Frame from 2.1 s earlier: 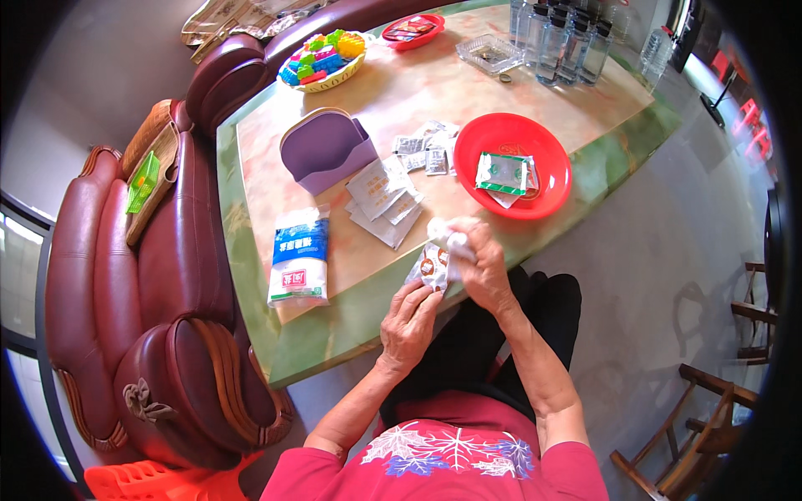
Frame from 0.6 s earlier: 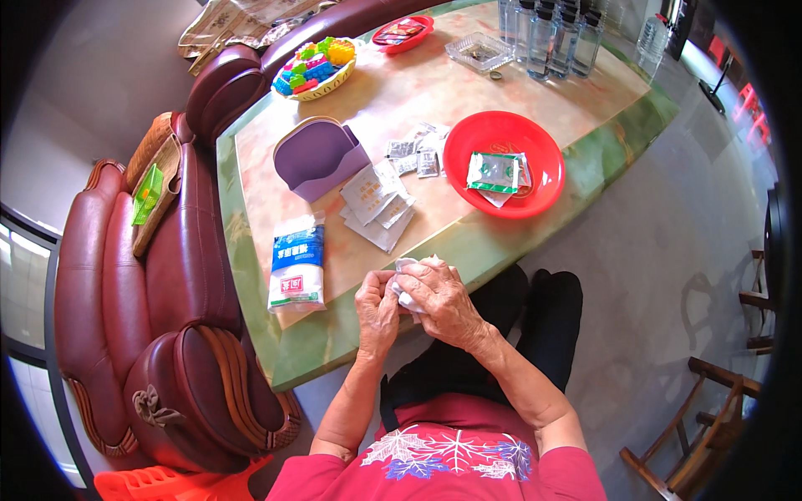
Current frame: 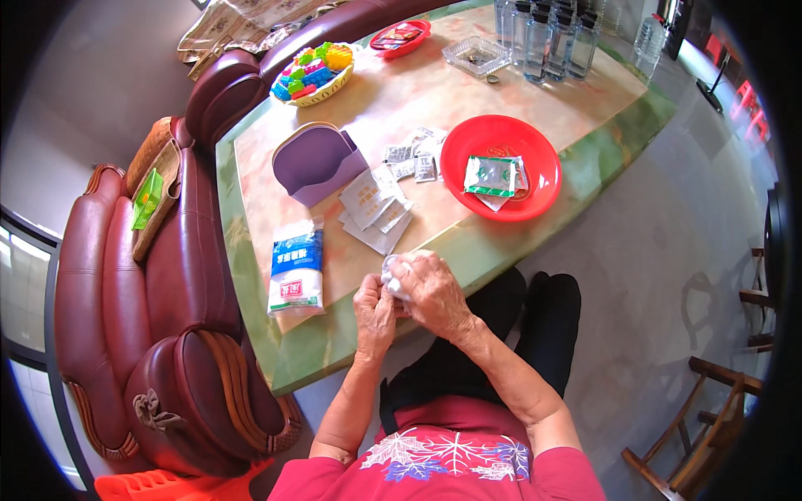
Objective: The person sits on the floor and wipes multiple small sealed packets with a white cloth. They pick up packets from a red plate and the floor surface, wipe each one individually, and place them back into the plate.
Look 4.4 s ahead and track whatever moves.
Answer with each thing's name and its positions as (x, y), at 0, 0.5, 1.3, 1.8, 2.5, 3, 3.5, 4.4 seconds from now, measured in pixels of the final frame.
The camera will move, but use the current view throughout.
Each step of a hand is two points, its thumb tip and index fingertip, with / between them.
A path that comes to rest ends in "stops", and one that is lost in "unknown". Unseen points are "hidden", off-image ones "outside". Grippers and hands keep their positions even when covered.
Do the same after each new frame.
white cloth: (395, 278) (418, 299) (451, 260) (428, 285) (417, 297) (427, 287) (474, 237) (452, 258)
left hand: (390, 277)/(396, 283) (398, 276)/(400, 279) (410, 260)/(410, 257) (446, 316)/(443, 297) (426, 323)/(437, 311) (434, 321)/(435, 315) (404, 294)/(400, 294) (411, 288)/(402, 278)
right hand: (404, 289)/(396, 263) (424, 313)/(416, 296) (463, 279)/(451, 244) (434, 295)/(422, 274) (426, 299)/(410, 282) (436, 290)/(421, 272) (466, 247)/(462, 222) (459, 276)/(446, 251)

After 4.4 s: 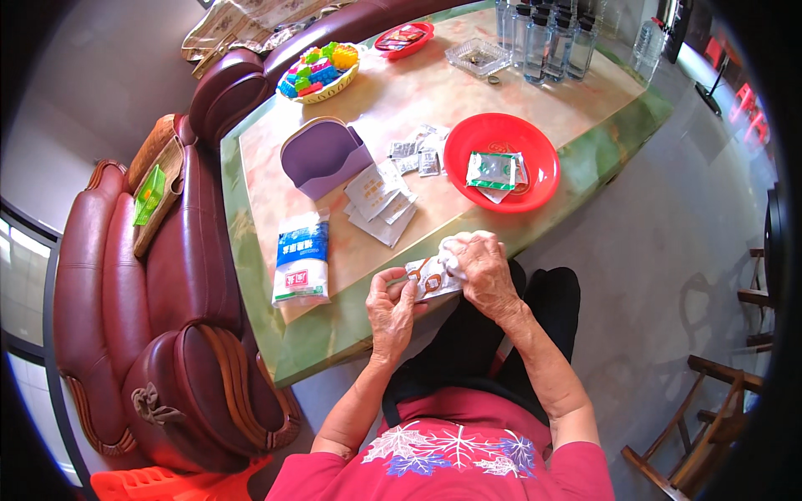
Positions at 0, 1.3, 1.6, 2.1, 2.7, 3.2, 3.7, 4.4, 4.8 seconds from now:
white cloth: (454, 250) (512, 276) (510, 274) (513, 275) (522, 276) (519, 277) stops
white packet with brown ring pattern: (432, 278) (465, 239) (504, 176) (517, 155) stops
square silver packet with green print: hidden hidden hidden hidden (457, 157) (454, 160) (445, 210) (450, 228) (454, 239)
large red plastic plate: (501, 163) (501, 163) (501, 163) (501, 163) (529, 165) (528, 168) (528, 168) (505, 167) (505, 166)
left hand: (414, 280)/(404, 270) (437, 242)/(427, 225) (481, 180)/(471, 164) (469, 190)/(445, 157) (512, 223)/(492, 186) (480, 196)/(471, 165) (453, 247)/(446, 215) (477, 216)/(482, 188) (431, 232)/(419, 211)
right hand: (460, 268)/(448, 243) (514, 285)/(516, 266) (511, 282)/(515, 262) (515, 277)/(517, 258) (521, 273)/(521, 258) (519, 274)/(519, 259) stops

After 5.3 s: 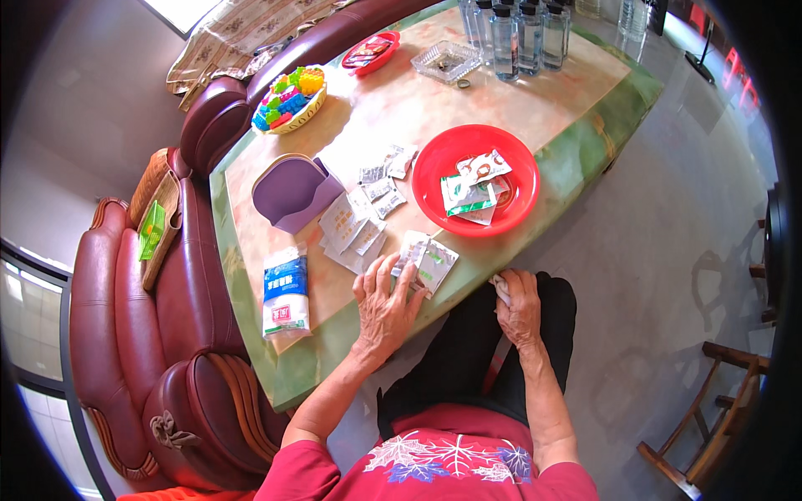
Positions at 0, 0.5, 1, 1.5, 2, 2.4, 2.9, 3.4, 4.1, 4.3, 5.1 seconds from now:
white cloth: (501, 289) (504, 289) (370, 337) (389, 346) (377, 335) (376, 319) (395, 344) (387, 325) (372, 331) (392, 315) (370, 339)
narrow white sachet: (411, 254) (384, 303) (388, 310) (390, 311) (392, 308) (392, 310) (392, 314) (380, 330) (375, 308) (374, 316) (377, 308)
left hand: (421, 292)/(412, 268) (386, 343)/(381, 323) (386, 363)/(379, 343) (389, 359)/(383, 339) (392, 360)/(384, 345) (392, 356)/(387, 341) (395, 354)/(386, 340) (394, 353)/(384, 342) (361, 318)/(366, 312) stops
right hand: (501, 287)/(502, 274) (506, 292)/(505, 274) (375, 350)/(365, 326) (397, 355)/(380, 336) (388, 349)/(372, 330) (383, 324)/(370, 304) (406, 347)/(388, 331) (398, 330)/(380, 312) (385, 334)/(362, 311) (403, 320)/(379, 294) (389, 345)/(358, 322)

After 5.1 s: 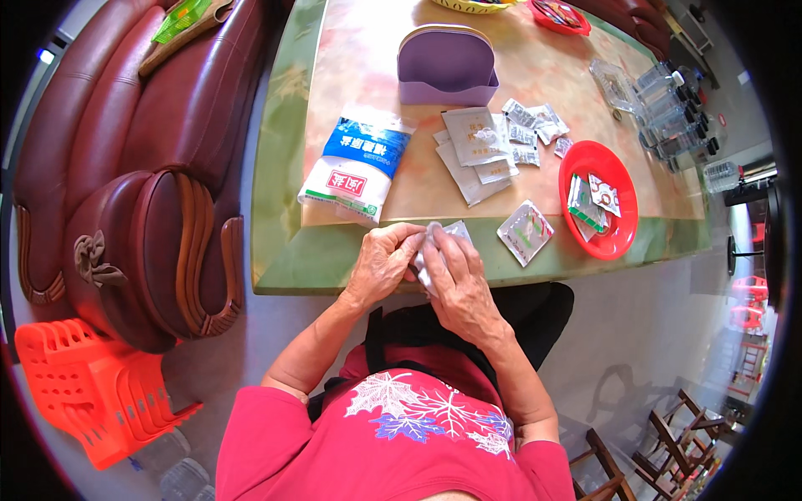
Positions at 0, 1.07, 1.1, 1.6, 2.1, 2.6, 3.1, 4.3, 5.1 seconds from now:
white cloth: (426, 266) (449, 262) (435, 257) (427, 250) (451, 276) (434, 246) (470, 262) (448, 266) (443, 257)
left hand: (421, 234)/(429, 233) (422, 238)/(427, 236) (421, 238)/(427, 235) (418, 234)/(422, 230) (420, 234)/(421, 228) (421, 233)/(421, 230) (425, 265)/(437, 258) (430, 289)/(434, 280) (427, 292)/(433, 279)
right hand: (436, 281)/(430, 243) (444, 276)/(445, 247) (437, 274)/(436, 244) (432, 265)/(434, 232) (455, 285)/(456, 260) (441, 265)/(443, 233) (469, 282)/(475, 250) (455, 273)/(453, 244) (452, 275)/(449, 245)

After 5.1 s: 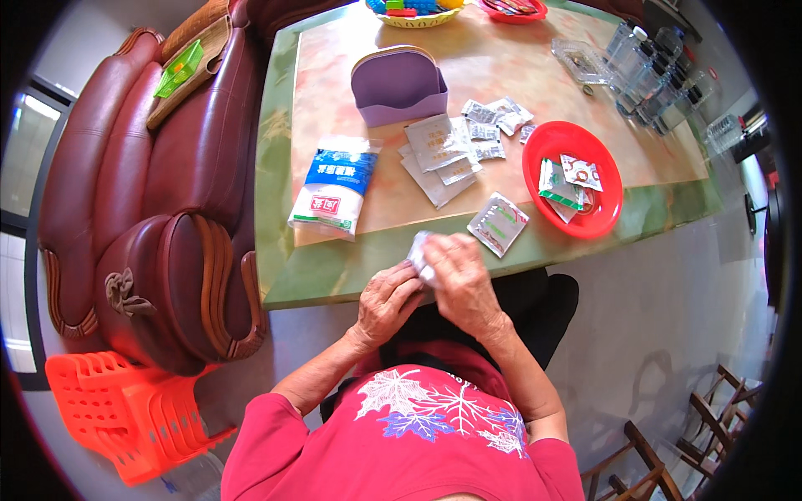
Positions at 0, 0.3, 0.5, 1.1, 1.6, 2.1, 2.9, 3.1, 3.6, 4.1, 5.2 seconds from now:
white cloth: (422, 259) (418, 256) (435, 248) (436, 271) (433, 277) (517, 307) (492, 220) (450, 256) (468, 228) (458, 228) (447, 250)
narrow white sachet: (417, 250) (419, 253) (419, 255) (533, 189) (568, 159) stops
square silver packet with green print: (497, 224) (497, 224) (497, 224) (497, 224) (497, 224) (493, 222) (462, 242) (462, 237) (453, 246) (451, 247) hidden
left hand: (418, 295)/(418, 282) (420, 291)/(420, 282) (415, 286)/(417, 280) (514, 175)/(508, 172) (527, 176)/(528, 159) (484, 271)/(497, 249) (443, 291)/(458, 273) (444, 291)/(455, 274) (444, 291)/(455, 277) (442, 289)/(459, 274) (447, 290)/(453, 281)
right hand: (434, 275)/(425, 248) (432, 267)/(422, 241) (444, 260)/(439, 232) (437, 275)/(441, 251) (430, 281)/(436, 258) (506, 321)/(515, 289) (487, 236)/(492, 208) (459, 264)/(453, 241) (460, 250)/(458, 229) (460, 238)/(459, 216) (449, 260)/(447, 238)

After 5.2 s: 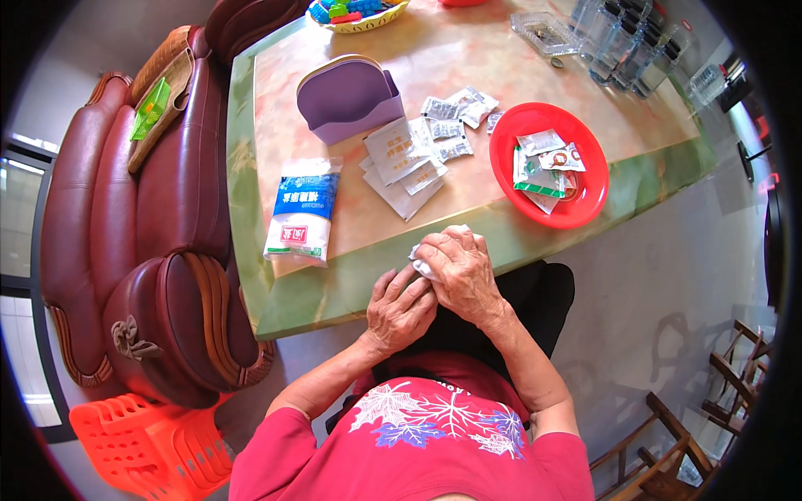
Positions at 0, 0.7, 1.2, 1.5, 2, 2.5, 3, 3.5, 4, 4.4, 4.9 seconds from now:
white cloth: (424, 261) (500, 228) (417, 267) (463, 226) (441, 247) (423, 287) (449, 279) (469, 244) (428, 241) (467, 247) (445, 265)
square silver packet with green print: hidden (453, 276) (437, 245) (439, 257) (431, 262) (431, 256) stops
left hand: (432, 299)/(436, 289) (432, 289)/(433, 279) (410, 263)/(422, 261) (415, 261)/(426, 259) (414, 260)/(425, 261) (404, 251)/(419, 264) (416, 259)/(423, 263) stops
right hand: (428, 270)/(422, 248) (501, 238)/(501, 214) (421, 276)/(414, 248) (461, 247)/(460, 218) (447, 260)/(444, 229) (429, 290)/(414, 267) (449, 296)/(438, 273) (468, 253)/(466, 223) (432, 251)/(429, 230) (464, 260)/(466, 228) (453, 280)/(448, 250)

